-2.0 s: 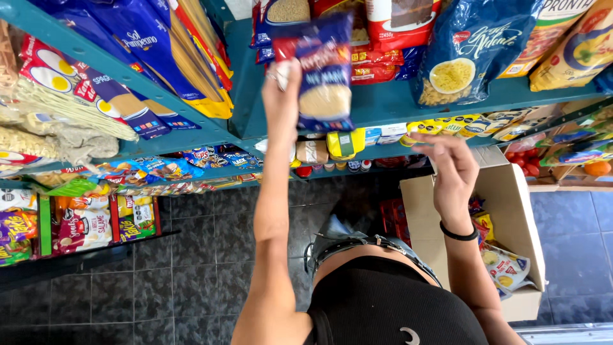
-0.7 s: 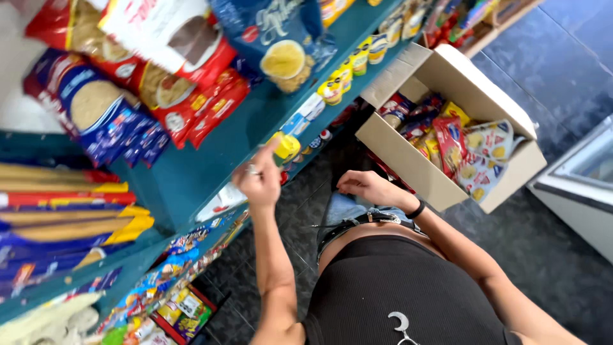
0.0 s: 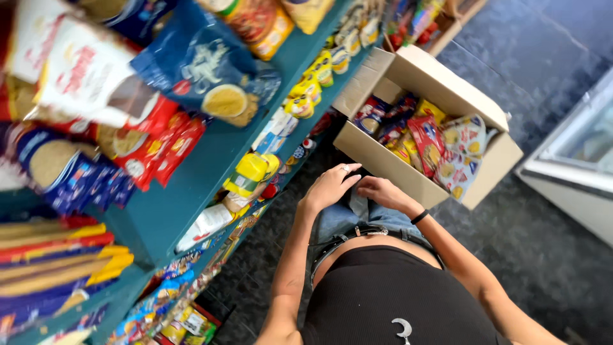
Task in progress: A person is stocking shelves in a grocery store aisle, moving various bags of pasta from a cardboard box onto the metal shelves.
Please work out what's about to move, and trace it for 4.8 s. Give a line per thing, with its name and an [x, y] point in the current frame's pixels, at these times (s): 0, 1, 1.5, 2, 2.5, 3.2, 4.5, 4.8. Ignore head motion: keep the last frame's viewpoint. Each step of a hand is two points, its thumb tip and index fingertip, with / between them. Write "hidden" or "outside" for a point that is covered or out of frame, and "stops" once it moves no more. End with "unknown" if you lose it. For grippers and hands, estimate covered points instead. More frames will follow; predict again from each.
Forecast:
blue and red Terrabusi Ave Maria pasta bag: [46, 159] [34, 167] [46, 156] [68, 194] [104, 231] [73, 213] [87, 175] [77, 185]
stack of blue and red pasta bags: [100, 188] [103, 185] [116, 178] [14, 171] [45, 194] [18, 184] [49, 151] [17, 150]
left hand: [358, 175]/[361, 165] outside/[24, 163] [8, 169]/[44, 149] outside/[9, 196] [7, 243]/[10, 212] outside/[6, 180] [29, 175]/[28, 164] [30, 203]/[15, 194]
right hand: [357, 191]/[356, 189] [29, 183]/[45, 153] [41, 195]/[36, 149] [95, 224]/[75, 179] [136, 237]/[121, 202] [135, 229]/[100, 211] [296, 20]/[293, 44] [280, 77]/[298, 56]

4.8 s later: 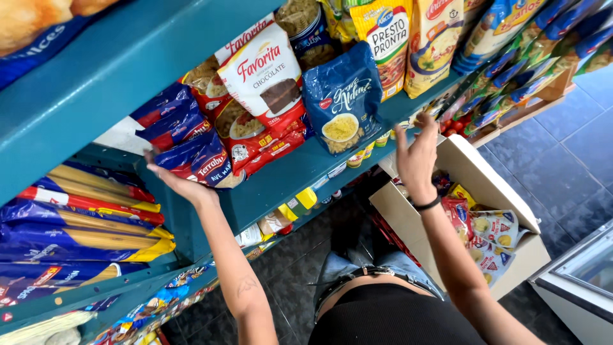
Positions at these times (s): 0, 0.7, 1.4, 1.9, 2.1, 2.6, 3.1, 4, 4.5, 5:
blue and red Terrabusi Ave Maria pasta bag: [196, 162] [205, 148] stops
left hand: [154, 164]/[139, 152] [337, 196]/[341, 176] [459, 302]/[478, 305] [472, 316]/[480, 317] [482, 330]/[493, 327] [504, 341]/[511, 341] [504, 334]/[509, 335] [436, 196]/[437, 195] [423, 203]/[420, 202] [428, 190]/[414, 178]
right hand: [394, 127]/[414, 115] [391, 236]/[409, 211] outside outside outside outside outside [437, 335]/[433, 333] [422, 322]/[417, 321] [426, 307]/[419, 306]

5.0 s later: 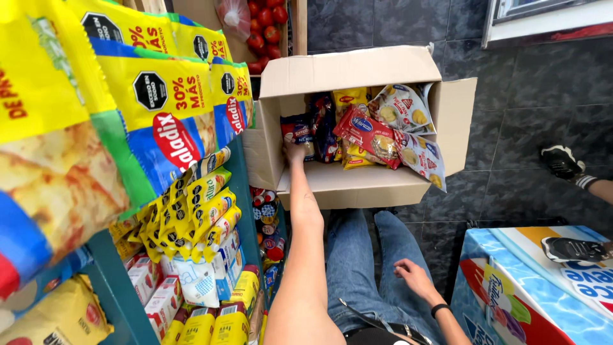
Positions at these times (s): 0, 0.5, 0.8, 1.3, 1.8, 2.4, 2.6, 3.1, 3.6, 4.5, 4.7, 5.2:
blue and red Terrabusi Ave Maria pasta bag: [297, 134] [299, 133] [304, 135] [386, 249] outside outside outside outside outside outside outside outside
left hand: [303, 139]/[284, 138] [299, 141]/[300, 145] [306, 140]/[304, 151] [380, 276]/[364, 268] outside outside outside outside outside outside outside outside
right hand: [398, 266]/[393, 268] [392, 268]/[387, 269] [397, 267]/[392, 266] [399, 282]/[396, 253] outside outside outside outside outside outside outside outside/[290, 341]

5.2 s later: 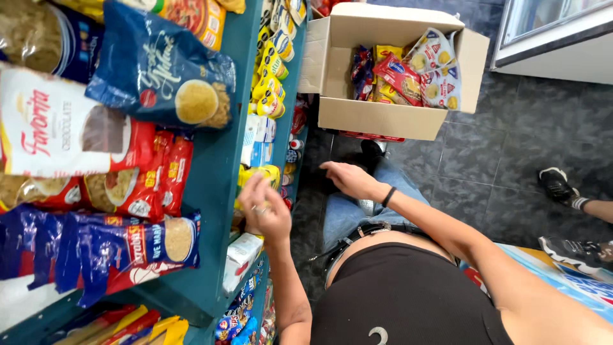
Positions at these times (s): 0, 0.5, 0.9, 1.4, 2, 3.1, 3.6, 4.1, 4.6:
blue and red Terrabusi Municiones pasta bag: [363, 86] [363, 86] [365, 69] [379, 53] [367, 69] [96, 310] outside outside outside
left hand: [269, 186]/[269, 178] [362, 101]/[366, 97] [377, 78]/[378, 78] [379, 65]/[378, 63] [327, 58]/[314, 53] [103, 312]/[84, 324] outside outside outside
right hand: [332, 179]/[320, 168] [397, 171]/[394, 168] [442, 164]/[435, 165] [433, 119]/[430, 117] [374, 80]/[367, 65] [293, 227]/[290, 228] [291, 227]/[288, 229] [216, 267]/[202, 269] [184, 274]/[155, 288]

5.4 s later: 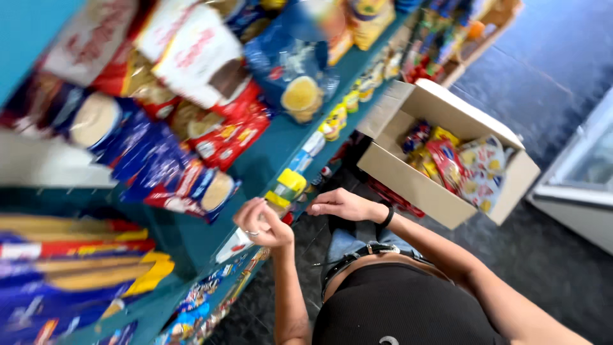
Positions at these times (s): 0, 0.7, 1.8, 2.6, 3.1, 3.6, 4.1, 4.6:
blue and red Terrabusi Municiones pasta bag: [417, 136] [417, 136] [428, 139] [415, 156] [316, 195] [95, 135] [97, 118] [88, 107]
left hand: [267, 205]/[262, 202] [425, 151]/[426, 151] [432, 133]/[431, 136] [443, 177]/[422, 149] [307, 221]/[291, 214] [16, 191]/[34, 169] [21, 152]/[1, 151] [113, 123]/[43, 108]
right hand: [312, 210]/[308, 214] [448, 225]/[444, 225] [463, 221]/[459, 221] [435, 156]/[446, 155] [313, 192]/[305, 191] [201, 233]/[186, 224] [213, 214]/[201, 208] [231, 213]/[206, 208]

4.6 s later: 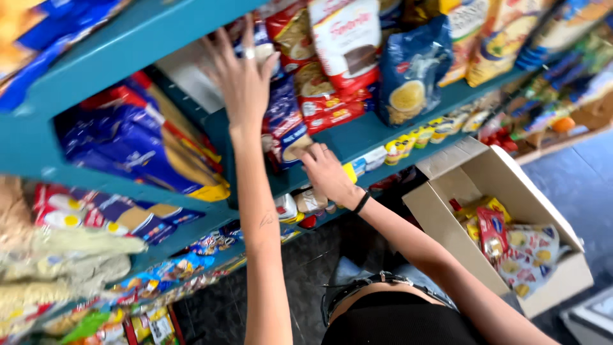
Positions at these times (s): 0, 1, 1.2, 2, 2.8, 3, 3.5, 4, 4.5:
white pouch with yellow and red print: [522, 273] [537, 272] [535, 241] [517, 190] stops
white pouch with yellow and red print: [534, 244] [534, 244] [534, 244] [555, 244] [518, 168] stops
red Vitina packet: [492, 234] [492, 234] [492, 234] [492, 234] [507, 244] [491, 244] [482, 221] [455, 189] [455, 189]
yellow Maggi mashed potato packet: hidden [514, 233] [514, 233] [514, 233] [514, 233] [514, 233] [514, 233] [500, 238] [524, 225]
left hand: [279, 51]/[250, 19] [516, 256]/[520, 261] [514, 251]/[518, 256] [500, 238]/[503, 242] [500, 237]/[504, 242] [490, 241]/[493, 245] [485, 241]/[488, 245] [480, 245]/[482, 249] [491, 241]/[493, 246]
right hand: [309, 167]/[296, 152] [543, 279]/[547, 280] [525, 244]/[529, 238] [564, 255]/[593, 267] [509, 220]/[517, 226] [505, 250]/[523, 256] [488, 222]/[490, 225] [494, 255]/[502, 259] [508, 237]/[507, 243]

